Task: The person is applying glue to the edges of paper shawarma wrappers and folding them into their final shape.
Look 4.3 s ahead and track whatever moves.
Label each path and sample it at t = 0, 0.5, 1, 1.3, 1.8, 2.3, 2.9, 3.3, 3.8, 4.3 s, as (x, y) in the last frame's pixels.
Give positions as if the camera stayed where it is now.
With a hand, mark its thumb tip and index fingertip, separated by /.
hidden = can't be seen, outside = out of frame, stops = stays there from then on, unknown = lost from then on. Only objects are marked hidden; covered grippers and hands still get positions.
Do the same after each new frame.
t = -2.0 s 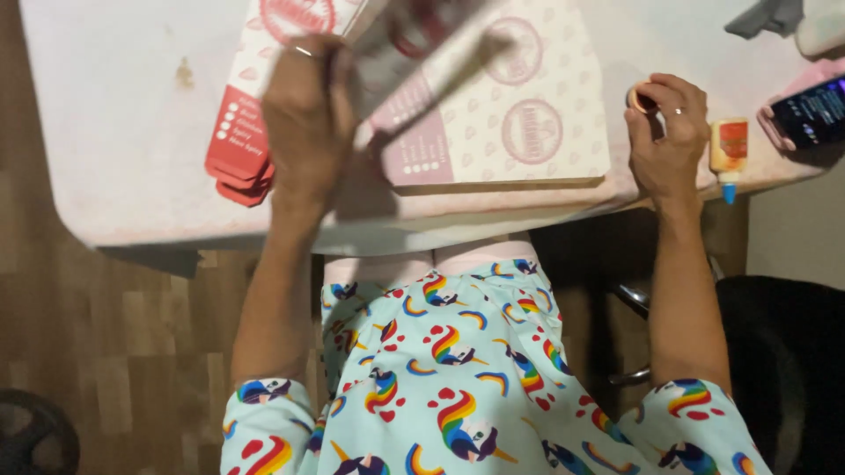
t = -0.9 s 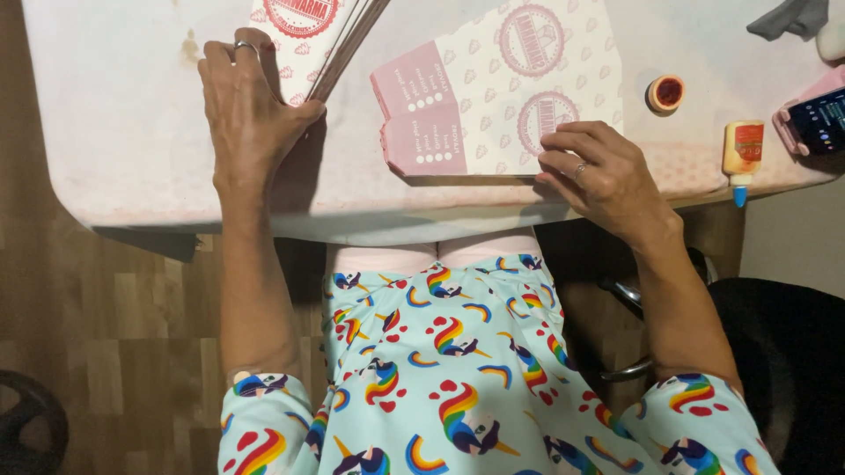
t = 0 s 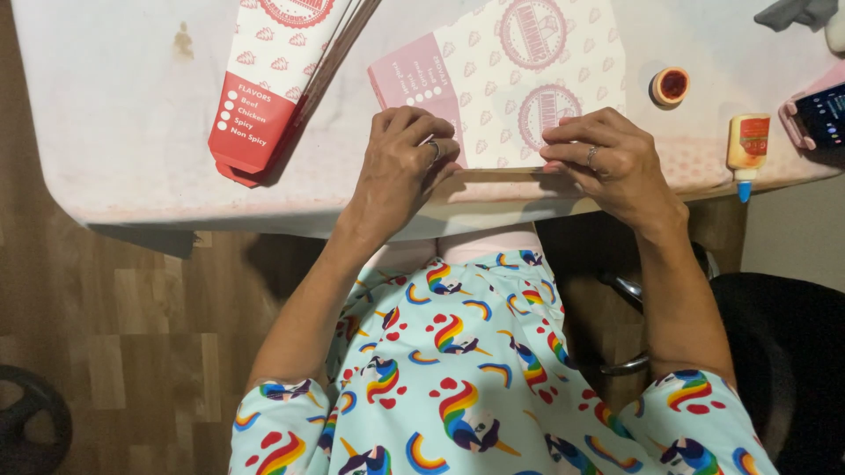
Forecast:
left hand: (460, 164)/(454, 155) (461, 165)/(452, 156) (459, 164)/(452, 153) (458, 164)/(453, 153) (455, 163)/(454, 152) (454, 157)/(452, 151) (464, 156)/(456, 148) (424, 159)/(420, 159) (418, 152)/(409, 157) (417, 148)/(404, 151)
right hand: (540, 162)/(542, 154) (540, 164)/(542, 154) (541, 160)/(543, 152) (543, 157)/(544, 151) (543, 151)/(545, 149) (535, 158)/(540, 149) (476, 160)/(479, 158) (466, 158)/(470, 160) (468, 152)/(475, 154) (466, 152)/(470, 145)

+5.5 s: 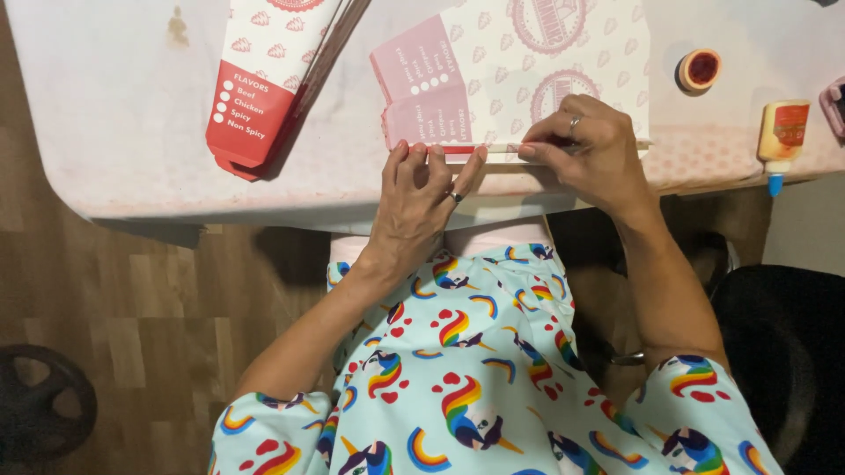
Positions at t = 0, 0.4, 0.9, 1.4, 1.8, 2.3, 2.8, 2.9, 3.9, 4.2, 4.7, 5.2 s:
small round orange jar: (698, 70) (698, 70) (698, 70) (698, 70) (698, 70) (700, 60) (646, 136) (587, 148) (517, 150) (452, 151) (510, 151) (452, 143)
left hand: (448, 176)/(478, 150) (433, 188)/(489, 148) (477, 212)/(527, 142) (450, 171)/(531, 141) (455, 174)/(527, 141) (452, 172)/(526, 140) (446, 172)/(524, 139) (467, 206)/(513, 144) (485, 197)/(456, 137) (486, 193)/(459, 134) (517, 159)/(499, 138) (415, 143)/(397, 127)
right hand: (517, 144)/(523, 139) (521, 146)/(538, 140) (569, 139)/(578, 136) (588, 139)/(607, 137) (628, 136)/(639, 130) (663, 83)/(688, 64) (620, 152)/(638, 137) (568, 161)/(579, 151) (494, 168)/(505, 126) (437, 160)/(443, 113) (517, 158)/(516, 148) (519, 151)/(514, 143)

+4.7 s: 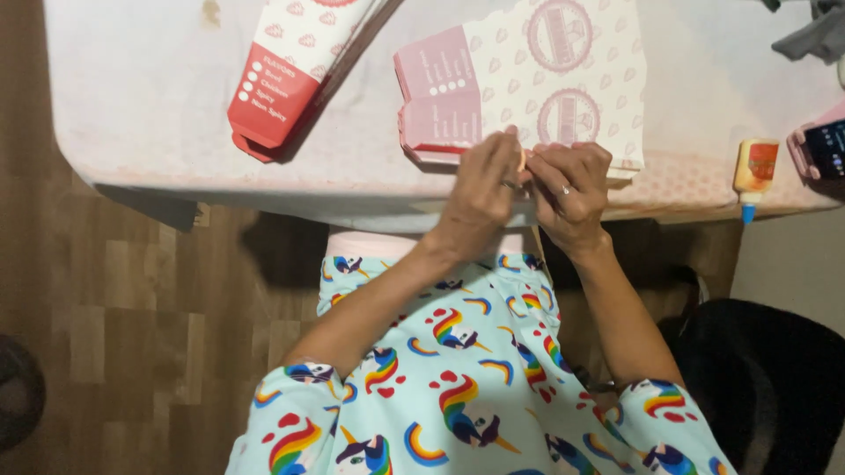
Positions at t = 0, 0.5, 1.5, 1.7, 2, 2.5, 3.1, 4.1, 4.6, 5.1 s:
small round orange jar: (519, 160) (465, 148) (366, 126) stops
red and white shawarma wrapper sheet: (528, 84) (526, 90) (525, 87) (525, 86) (529, 67) (524, 72) (531, 97) (543, 107) stops
left hand: (526, 167)/(512, 145) (432, 143)/(417, 126) (422, 160)/(435, 134) (492, 190)/(507, 174) (501, 184)/(508, 162) (515, 175)/(503, 135) (513, 176)/(503, 138) (459, 127)/(456, 131) (462, 131)/(456, 139) (478, 139)/(477, 147)
right hand: (524, 168)/(524, 157) (526, 161)/(523, 153) (524, 149)/(523, 155) (523, 150)/(522, 156) (519, 133)/(520, 139) outside (508, 131)/(513, 132) (576, 149)/(578, 153) (597, 152)/(593, 157) (598, 151)/(593, 158)

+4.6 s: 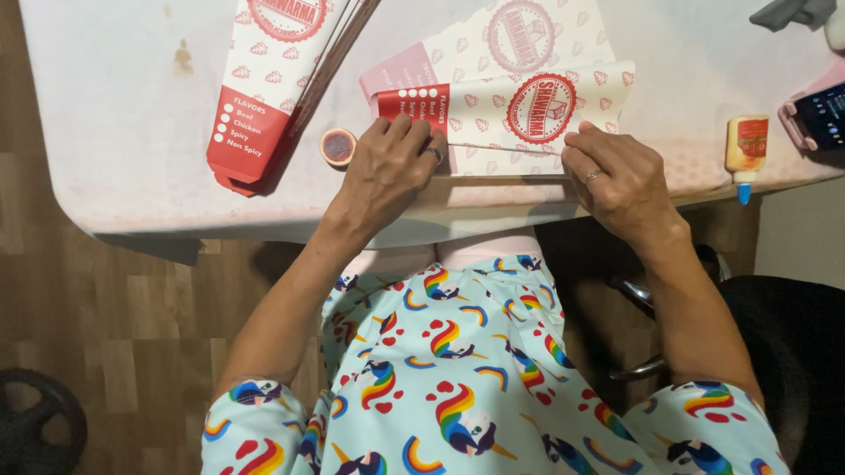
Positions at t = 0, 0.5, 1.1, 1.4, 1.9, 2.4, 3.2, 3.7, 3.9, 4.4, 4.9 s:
small round orange jar: (339, 146) (339, 146) (339, 146) (339, 146) (339, 146) (416, 145) (567, 79) (377, 113) (567, 70) (578, 157) (502, 99)
red and white shawarma wrapper sheet: (506, 111) (504, 114) (500, 115) (496, 114) (480, 109) (506, 101) (475, 102) (505, 93) (483, 102) (496, 105) (476, 111)
left hand: (431, 142)/(426, 150) (447, 148)/(447, 156) (464, 150)/(464, 154) (474, 151)/(485, 147) (481, 182)/(493, 165) (484, 179)/(498, 164) (465, 174)/(507, 145) (475, 186)/(504, 170) (462, 175)/(507, 144) stops
right hand: (567, 148)/(565, 153) (568, 147)/(565, 154) (562, 151)/(551, 151) (564, 154)/(544, 154) (491, 139)/(477, 125) (403, 126)/(374, 105) (559, 94)/(544, 73) (381, 126)/(365, 112) (561, 88)/(546, 66) (575, 168)/(571, 149) (488, 115)/(482, 90)

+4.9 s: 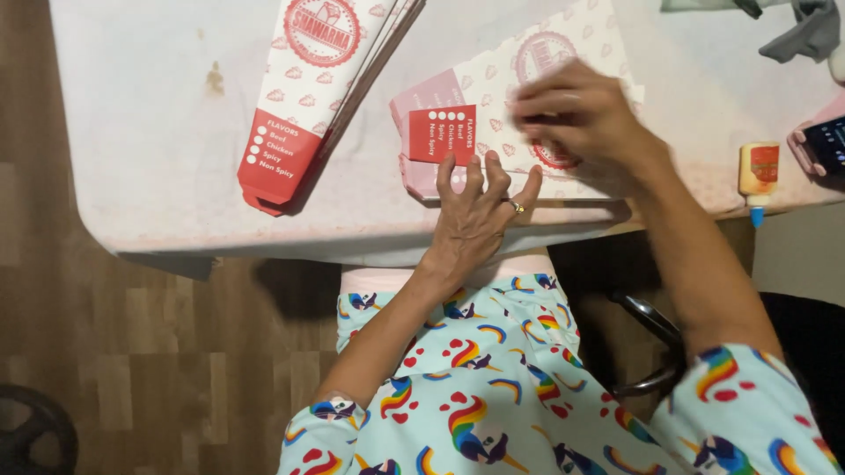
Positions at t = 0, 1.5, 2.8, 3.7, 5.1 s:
small round orange jar: (535, 123) (680, 108) stops
red and white shawarma wrapper sheet: (518, 137) (315, 65) (301, 86) stops
red and white shawarma wrapper sheet: (504, 82) (504, 82) (504, 82) (526, 117) (525, 120)
left hand: (488, 200)/(536, 170) (274, 61)/(283, 50) (387, 112)/(325, 69) (480, 193)/(466, 186) (438, 193)/(426, 195)
right hand: (519, 138)/(514, 113) (677, 111)/(679, 89) (543, 195)/(548, 186) (549, 188)/(546, 190) (484, 193)/(490, 197)

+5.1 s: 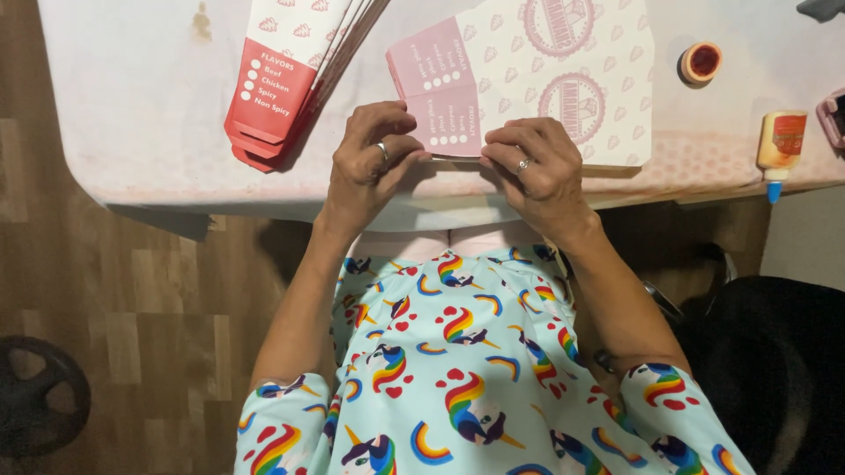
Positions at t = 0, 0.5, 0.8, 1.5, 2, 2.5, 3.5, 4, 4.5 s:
left hand: (430, 148)/(419, 151) (431, 133)/(414, 148) (432, 133)/(415, 149) (419, 131)/(413, 119) (443, 179)/(463, 147) (446, 179)/(488, 144) (451, 177)/(524, 141) stops
right hand: (480, 150)/(486, 155) (482, 141)/(490, 137) (484, 144)/(489, 135) (487, 140)/(493, 135) (511, 143)/(522, 140) (515, 141)/(528, 135) (564, 139)/(584, 140) (632, 138)/(645, 135) (682, 64)/(688, 55)

